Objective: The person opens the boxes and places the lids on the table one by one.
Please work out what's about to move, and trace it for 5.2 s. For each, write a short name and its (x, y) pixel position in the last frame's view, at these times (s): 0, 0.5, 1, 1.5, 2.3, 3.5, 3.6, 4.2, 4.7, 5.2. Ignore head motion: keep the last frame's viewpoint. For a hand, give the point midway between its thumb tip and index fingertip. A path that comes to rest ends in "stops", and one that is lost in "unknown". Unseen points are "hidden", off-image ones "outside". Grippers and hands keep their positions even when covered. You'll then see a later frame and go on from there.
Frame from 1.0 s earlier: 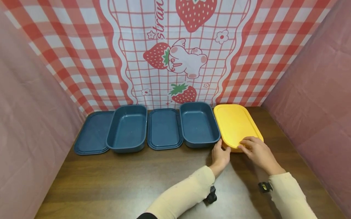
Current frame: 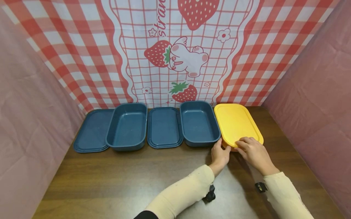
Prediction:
yellow plastic lid: (238, 125) (238, 124) (239, 122) (239, 121) (245, 115) (261, 115) (263, 115) (271, 116) (274, 121) (273, 123)
right hand: (238, 146) (240, 144) (241, 143) (244, 142) (256, 134) (278, 129) (281, 129) (293, 130) (296, 136) (293, 138)

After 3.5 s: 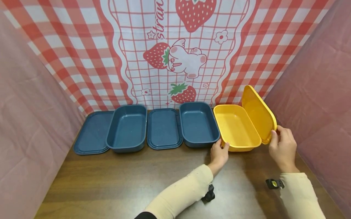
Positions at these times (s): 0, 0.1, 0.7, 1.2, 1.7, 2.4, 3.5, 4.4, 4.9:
yellow plastic lid: (259, 114) (261, 114) (269, 116) (272, 121) (271, 123) (270, 127) (268, 130) stops
right hand: (276, 128) (280, 128) (291, 129) (295, 135) (291, 137) (288, 144) (288, 149) (286, 151) (286, 153)

